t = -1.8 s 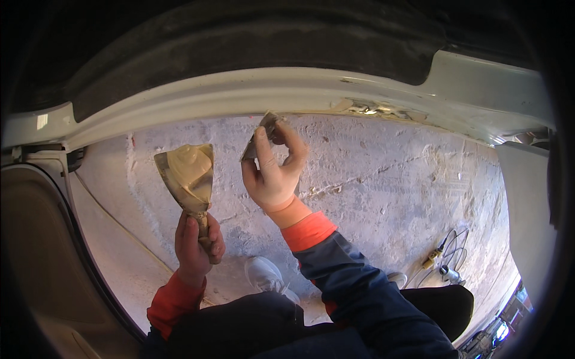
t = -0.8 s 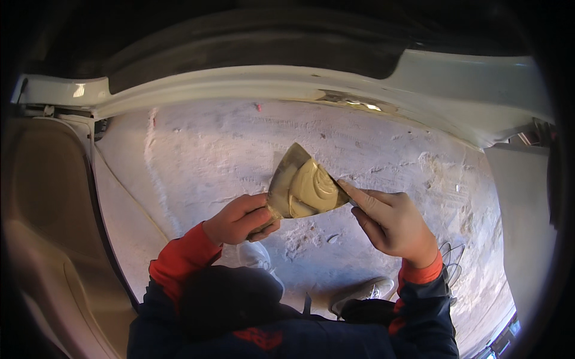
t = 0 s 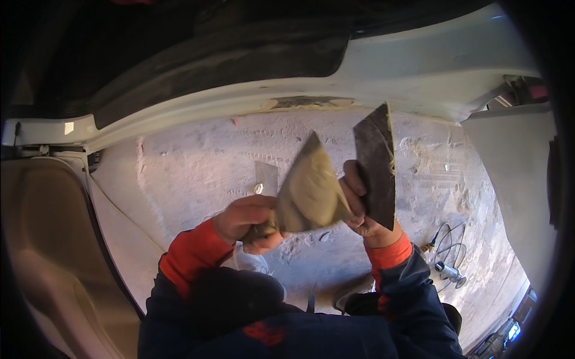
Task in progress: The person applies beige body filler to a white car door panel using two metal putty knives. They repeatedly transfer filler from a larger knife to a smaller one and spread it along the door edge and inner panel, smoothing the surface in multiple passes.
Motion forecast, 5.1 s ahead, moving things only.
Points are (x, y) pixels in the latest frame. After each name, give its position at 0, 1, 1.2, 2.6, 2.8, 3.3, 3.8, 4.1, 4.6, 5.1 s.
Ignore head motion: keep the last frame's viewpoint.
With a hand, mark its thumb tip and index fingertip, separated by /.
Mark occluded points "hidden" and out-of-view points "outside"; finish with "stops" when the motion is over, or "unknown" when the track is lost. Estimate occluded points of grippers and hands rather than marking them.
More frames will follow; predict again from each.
triangular putty knife with wooden handle: (303, 197) (288, 188) (301, 192) hidden (279, 185) (238, 171) (221, 172) (184, 188) (207, 177) (204, 191)
rectangular metal filler spreader: (376, 166) (358, 157) (384, 148) (324, 225) (371, 166) (407, 164) (415, 157) (416, 160) (431, 162) (430, 153)
left hand: (264, 206)/(287, 232) (252, 207)/(277, 219) (268, 212)/(284, 223) (273, 222)/(287, 210) (260, 206)/(270, 187) (242, 198)/(241, 198) (238, 213)/(242, 208) (234, 233)/(220, 204) (252, 234)/(236, 205) (238, 241)/(224, 218)
right hand: (366, 158)/(359, 192) (366, 169)/(360, 157) (386, 173)/(405, 135) (346, 217)/(322, 187) (385, 180)/(372, 151) (410, 173)/(413, 165) (421, 166)/(422, 160) (419, 171)/(419, 164) (425, 174)/(436, 165) (420, 157)/(427, 152)

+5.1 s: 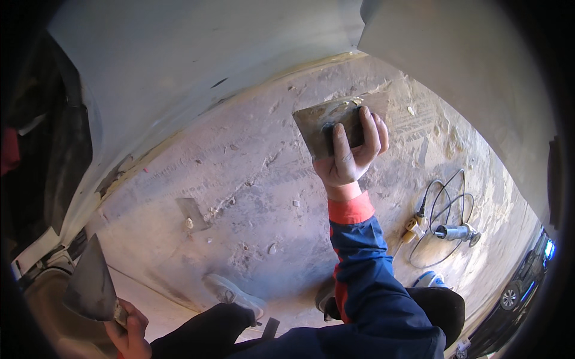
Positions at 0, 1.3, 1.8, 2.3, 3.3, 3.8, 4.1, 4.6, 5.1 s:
triangular putty knife with wooden handle: (93, 289) (110, 280) (109, 283) (100, 284) (79, 292) (76, 294) stops
rectangular metal filler spreader: (340, 124) (330, 93) (302, 98) (279, 107) (213, 159) (199, 154) (194, 155) (196, 174) (184, 165)
left hand: (129, 314)/(119, 297) (138, 313)/(128, 293) (137, 315)/(126, 294) (129, 315)/(126, 303) (112, 321)/(103, 301) (109, 324)/(97, 301) (108, 326)/(94, 302) stops
right hand: (325, 137)/(330, 126) (316, 106)/(310, 98) (286, 106)/(279, 103) (263, 117)/(255, 116) (203, 171)/(187, 178) (197, 167)/(178, 171) (186, 170)/(170, 176) (189, 185)/(173, 195) (180, 177)/(164, 184)

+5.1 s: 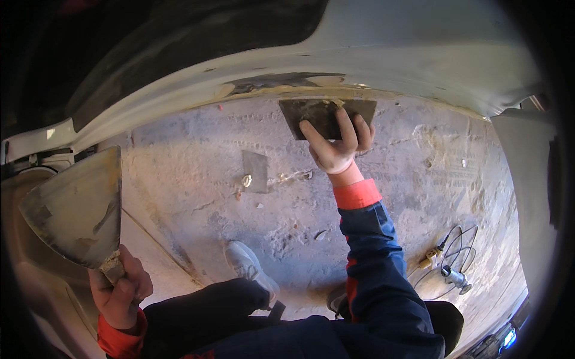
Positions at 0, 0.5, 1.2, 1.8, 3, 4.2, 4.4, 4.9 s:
triangular putty knife with wooden handle: (82, 218) (66, 202) (43, 182) (38, 185) (210, 167) (274, 199) (264, 195) (237, 181)
rectangular metal filler spreader: (327, 118) (303, 117) (284, 128) (248, 133) (439, 122) (340, 206) (339, 237) (323, 202)
left hand: (123, 282)/(112, 235) (102, 264)/(91, 220) (72, 253)/(59, 204) (65, 262)/(53, 212) (177, 212)/(208, 208) (230, 238)/(249, 243) (224, 237)/(240, 242) (199, 223)/(225, 225)
right hand: (307, 128)/(298, 125) (283, 128)/(273, 124) (259, 137)/(245, 139) (231, 144)/(216, 144) (469, 168)/(464, 105) (357, 244)/(318, 193) (361, 244)/(341, 214) (322, 251)/(318, 223)

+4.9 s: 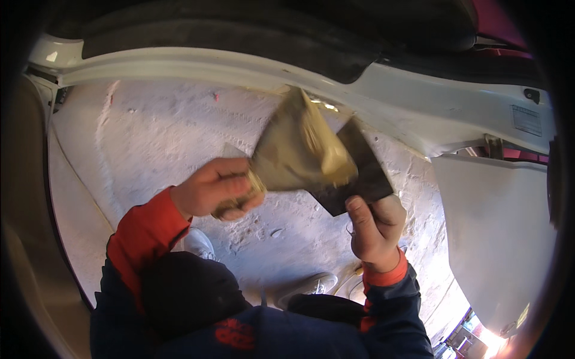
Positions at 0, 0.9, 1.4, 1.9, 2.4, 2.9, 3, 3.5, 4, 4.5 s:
triangular putty knife with wooden handle: (293, 153) (231, 137) (228, 175) (238, 172) (240, 171) (241, 172) (243, 172) (285, 187) (312, 202) (340, 200)
rectangular metal filler spreader: (357, 171) (299, 166) (272, 170) (271, 169) (270, 170) (266, 173) (266, 174) (298, 179) (353, 245) (440, 258)
left hand: (247, 179)/(262, 186) (192, 161)/(212, 171) (216, 189)/(215, 196) (221, 182)/(221, 188) (225, 179)/(224, 185) (227, 178)/(226, 185) (229, 180)/(227, 187) (261, 202)/(258, 213) (275, 218)/(268, 230) (292, 216)/(301, 226)
right hand: (353, 198)/(350, 183) (310, 164)/(303, 167) (280, 167)/(282, 166) (278, 164)/(280, 163) (277, 165)/(278, 164) (274, 167)/(275, 168) (275, 167)/(277, 168) (317, 192)/(315, 179) (367, 259)/(355, 251) (440, 285)/(464, 261)

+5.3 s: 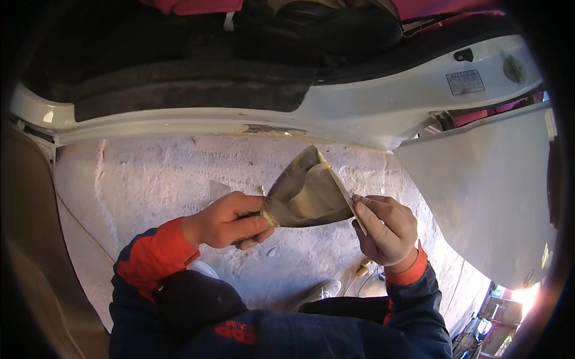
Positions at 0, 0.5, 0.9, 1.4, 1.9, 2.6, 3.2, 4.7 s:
triangular putty knife with wooden handle: (304, 196) (270, 192) (307, 206) (282, 143) (274, 152) (310, 196) (302, 187) (273, 203)
rectangular metal filler spreader: (349, 199) (341, 167) (367, 163) (398, 171) (391, 159) (401, 164) (365, 172) (324, 205)
left hand: (265, 223)/(271, 233) (264, 224)/(250, 260) (318, 206)/(290, 267) (256, 153)/(274, 194) (230, 164)/(264, 195) (273, 223)/(283, 236) (268, 209)/(268, 228) (246, 211)/(274, 201)
right hand: (354, 217)/(354, 204) (366, 167)/(352, 155) (390, 168)/(376, 151) (401, 180)/(412, 165) (410, 173)/(398, 152) (389, 185)/(393, 171) (356, 196)/(359, 178) (341, 203)/(316, 185)

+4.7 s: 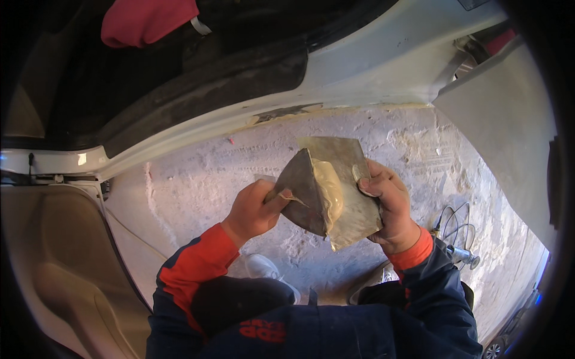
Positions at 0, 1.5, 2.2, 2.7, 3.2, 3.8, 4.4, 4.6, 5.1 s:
triangular putty knife with wooden handle: (301, 191) (262, 172) (276, 153) (251, 161) (244, 169) (251, 173) stops
rectangular metal filler spreader: (346, 188) (325, 170) (308, 168) (359, 148) (420, 123) (416, 114) (413, 112) stops
left hand: (278, 203)/(296, 190) (242, 198)/(267, 195) (270, 189)/(282, 188) (241, 185)/(252, 195) (237, 193)/(245, 203) (242, 194)/(252, 209) stops
right hand: (364, 183)/(335, 166) (340, 182)/(333, 162) (326, 191)/(307, 169) (368, 154)/(371, 144) (421, 130)/(423, 121) (408, 118)/(423, 110) (398, 118)/(417, 108) (397, 119)/(416, 108) (392, 120)/(410, 108)

